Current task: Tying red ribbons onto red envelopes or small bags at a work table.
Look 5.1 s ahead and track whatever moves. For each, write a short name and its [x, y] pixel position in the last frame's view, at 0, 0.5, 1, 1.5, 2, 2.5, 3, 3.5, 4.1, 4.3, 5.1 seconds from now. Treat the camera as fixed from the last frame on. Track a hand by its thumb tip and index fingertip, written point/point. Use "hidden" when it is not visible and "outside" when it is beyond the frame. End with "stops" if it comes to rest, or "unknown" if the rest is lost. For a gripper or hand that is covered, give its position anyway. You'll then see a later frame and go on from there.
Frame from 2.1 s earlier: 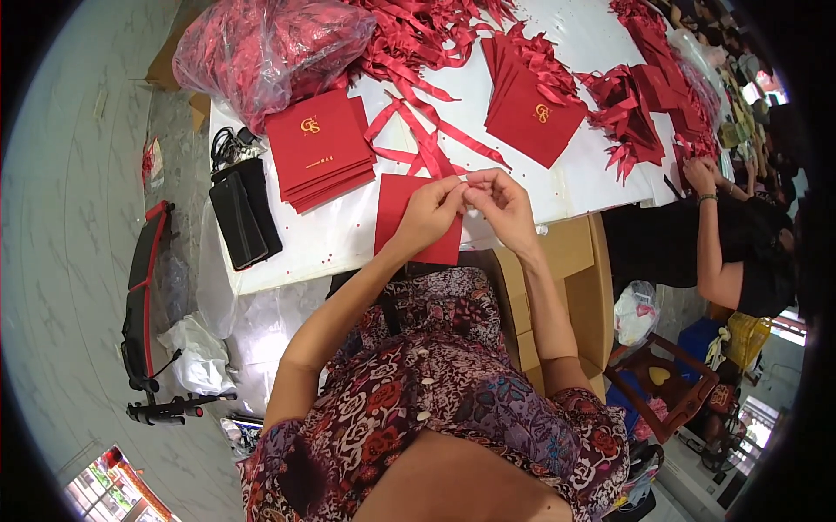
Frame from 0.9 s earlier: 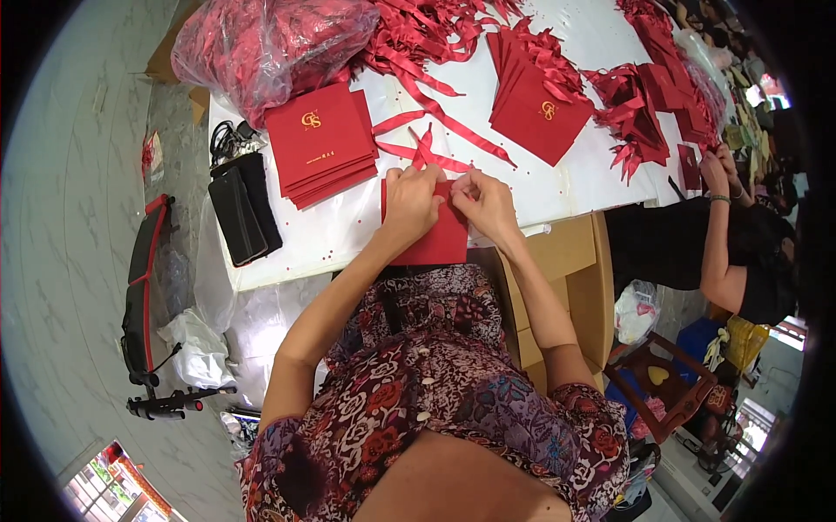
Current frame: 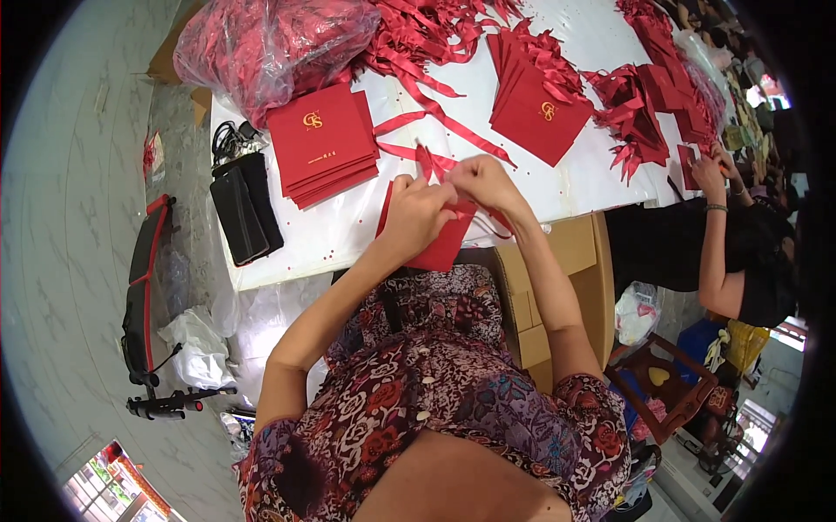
red paper gift bag with gold logo: [438, 238] [438, 240] [427, 242] [426, 244] [434, 242] [437, 239] [439, 241] [437, 240] [438, 238] [440, 235] [452, 193]
red satin ribbon: [486, 214] [464, 206] [448, 174] [436, 228] [437, 223] [444, 228] [446, 221] [444, 217] [446, 214] [447, 215] [456, 155]
left hand: [449, 213]/[452, 200] [447, 205]/[439, 190] [414, 219]/[408, 192] [409, 209]/[411, 197] [417, 205]/[415, 195] [429, 209]/[429, 203] [426, 204]/[424, 199] [443, 179]/[424, 167] [447, 166]/[439, 163] [442, 172]/[439, 161] [438, 180]/[431, 149]
right hand: [450, 177]/[453, 186] [463, 172]/[471, 171] [434, 207]/[438, 201] [426, 209]/[432, 208] [425, 209]/[429, 202] [435, 197]/[436, 202] [446, 154]/[443, 159] [454, 164]/[465, 168] [453, 160]/[449, 159] [463, 158]/[459, 159] [489, 180]/[491, 165]

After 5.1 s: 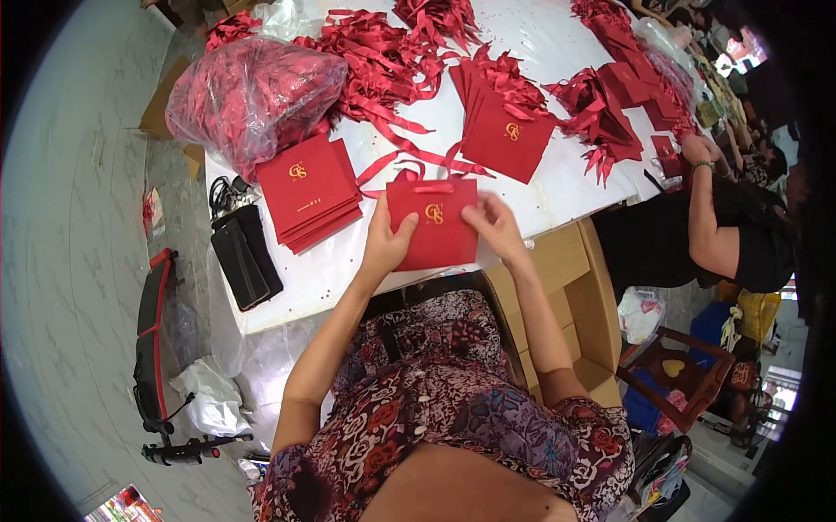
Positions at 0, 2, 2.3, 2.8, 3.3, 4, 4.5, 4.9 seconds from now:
red paper gift bag with gold logo: [432, 224] [509, 155] stops
red paper gift bag with gold logo: [303, 184] [303, 184] [303, 184] [418, 258] [417, 262] [416, 265] [409, 260] [411, 245]
red satin ribbon: [432, 188] [523, 126] stops
red satin ribbon: [368, 174] [387, 183] [497, 214] [435, 223] [432, 224] [459, 244] [437, 249] [440, 233]
left hand: [418, 214]/[409, 186] [446, 222]/[448, 215] [416, 223]/[409, 197] [420, 228]/[412, 206] [418, 227]/[419, 216] [426, 234]/[433, 227] [416, 224]/[412, 216] [433, 224]/[422, 215]
right hand: [468, 208]/[469, 192] [450, 214]/[446, 211] [564, 207]/[559, 213] [434, 220]/[435, 217] [429, 223]/[435, 216] [431, 221]/[434, 231] [448, 227]/[454, 228] [436, 215]/[442, 231]

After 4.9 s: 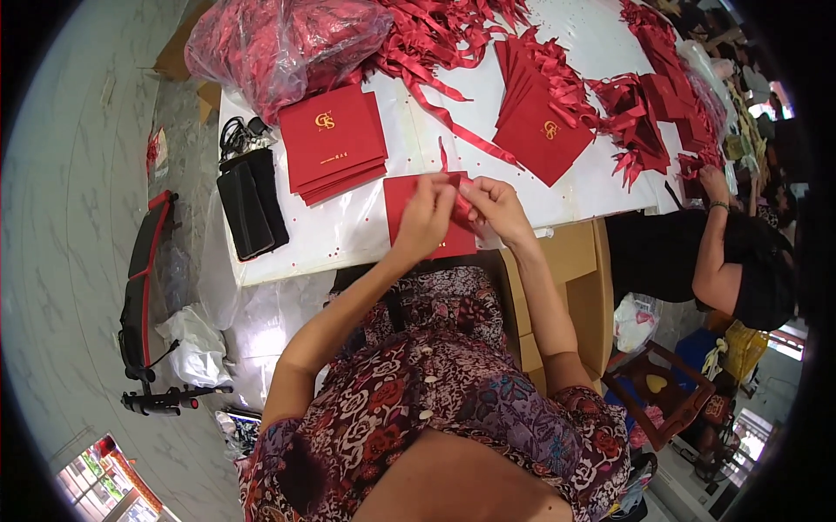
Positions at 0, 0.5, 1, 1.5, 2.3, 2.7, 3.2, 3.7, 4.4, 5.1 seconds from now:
red paper gift bag with gold logo: [430, 217] [430, 217] [430, 217] [448, 220] [456, 226] [450, 226] [445, 236] [441, 242] [442, 240] [440, 212]
red satin ribbon: [462, 205] [466, 195] [479, 180] [493, 175] [486, 182] [442, 214] [473, 221] [449, 213] [450, 226] [473, 187]
left hand: [458, 195]/[447, 184] [426, 211]/[423, 215] [421, 195]/[434, 209] [437, 210]/[422, 168] [429, 190]/[430, 183] [438, 191]/[431, 183] [445, 202]/[437, 196] [442, 178]/[430, 170] [443, 179]/[439, 174] [453, 261]/[426, 184]
right hand: [462, 187]/[465, 204] [479, 181]/[489, 172] [435, 204]/[435, 195] [453, 193]/[457, 187] [439, 196]/[446, 193] [449, 179]/[450, 179] [439, 170]/[443, 177] [460, 170]/[473, 177] [459, 166]/[454, 166] [486, 146]/[475, 148]

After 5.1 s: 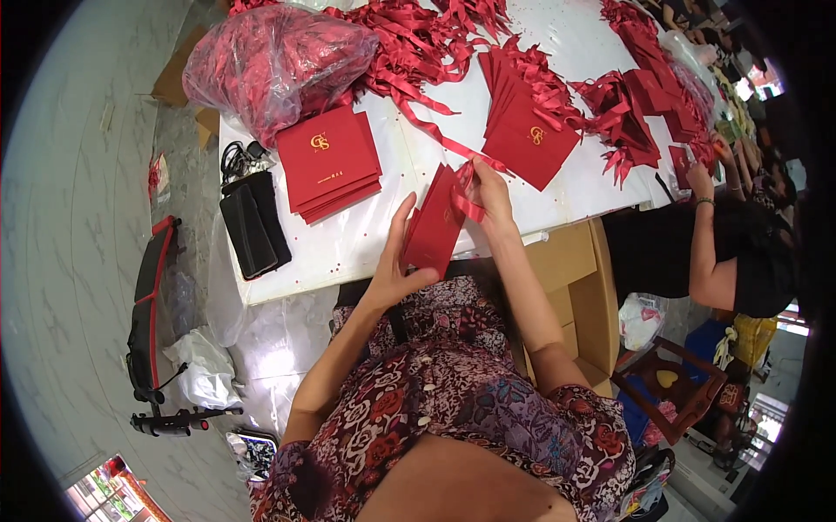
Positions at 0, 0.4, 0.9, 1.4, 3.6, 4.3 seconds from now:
red paper gift bag with gold logo: [432, 224] [439, 229] [420, 229] [430, 225] [429, 242] [426, 235]
red satin ribbon: [465, 198] [472, 177] [423, 167] [423, 161] [437, 171] [418, 159]
red satin ribbon: [449, 144] [449, 144] [450, 141] [432, 143] [457, 234] [459, 218]
left hand: [447, 270]/[417, 198] [430, 260]/[430, 241] [416, 262]/[433, 224] [457, 196]/[458, 183] [445, 214]/[449, 206] [438, 196]/[432, 188]
right hand: [475, 157]/[464, 160] [490, 147]/[479, 146] [505, 172]/[511, 173] [465, 191]/[461, 191] [455, 203]/[462, 212] [468, 220]/[478, 219]

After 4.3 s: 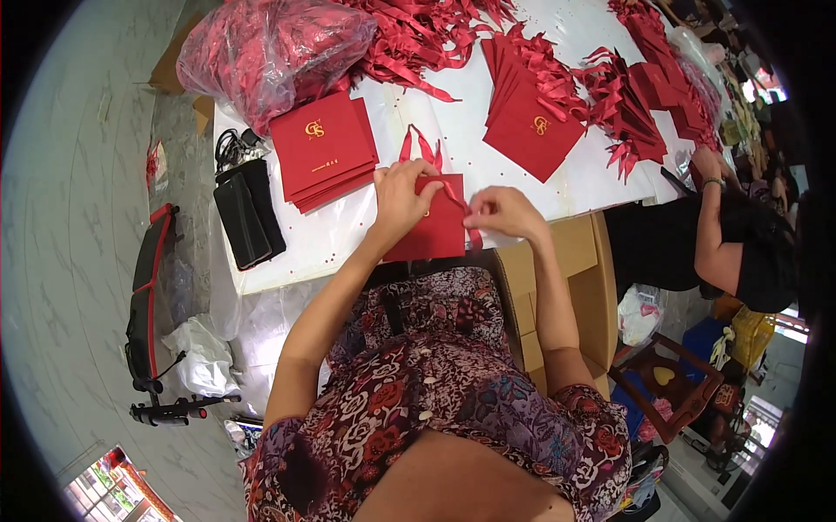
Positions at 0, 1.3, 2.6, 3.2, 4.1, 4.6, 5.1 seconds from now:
red paper gift bag with gold logo: [427, 224] [427, 218] [451, 222] [452, 224] [447, 236] [440, 238] [441, 233]
red satin ribbon: [421, 146] [429, 148] [427, 155] [426, 159] [434, 161] [425, 159] [433, 163]
red satin ribbon: [461, 209] [475, 184] [486, 180] [484, 185] [463, 232] [459, 234] [444, 217]
left hand: [441, 185]/[434, 177] [415, 204]/[408, 194] [419, 194]/[418, 182] [421, 198]/[420, 187] [432, 202]/[431, 194] [428, 202]/[427, 198] [431, 185]/[422, 180]
right hand: [470, 210]/[481, 209] [431, 206]/[432, 198] [434, 196]/[443, 193] [430, 202]/[439, 198] [439, 191]/[439, 193] [427, 190]/[426, 195] [463, 154]/[470, 157]

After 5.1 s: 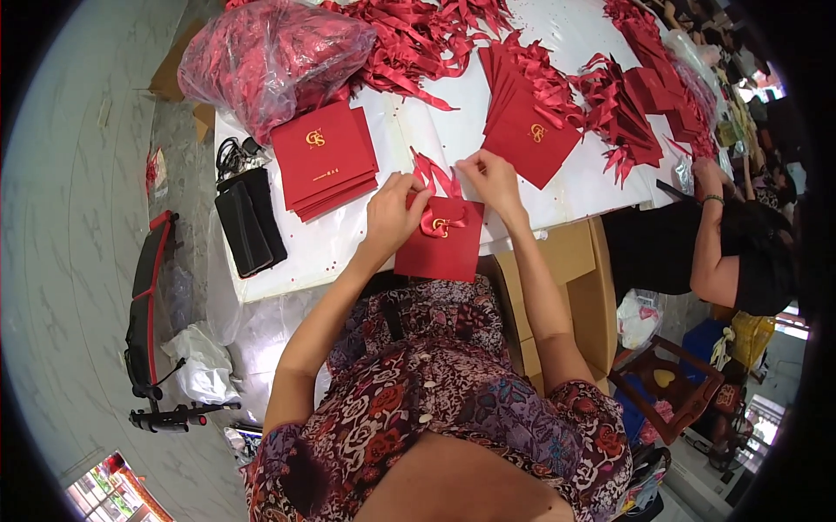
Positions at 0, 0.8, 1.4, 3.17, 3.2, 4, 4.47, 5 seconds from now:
red paper gift bag with gold logo: [439, 240] [444, 234] [472, 222] [514, 121] [515, 121] [509, 155] [506, 160] [490, 176]
red satin ribbon: [430, 171] [430, 157] [481, 161] hidden hidden hidden hidden hidden
red satin ribbon: [441, 224] [438, 223] [469, 198] hidden hidden hidden hidden hidden
stack of red gift bags with ribbon handles: [526, 115] [526, 115] [526, 115] [517, 107] [516, 106] [512, 141] [503, 140] [490, 157]
left hand: [428, 193]/[419, 189] [436, 173]/[432, 170] [463, 222]/[452, 183] [517, 97]/[514, 91] [517, 97]/[515, 92] [489, 158]/[493, 146] [499, 150]/[493, 133] [476, 171]/[477, 161]
right hand: [459, 162]/[466, 164] [443, 169]/[441, 164] [492, 137]/[488, 139] [532, 116]/[543, 103] [533, 115]/[545, 103] [522, 146]/[535, 110] [528, 144]/[539, 131] [513, 155]/[540, 125]

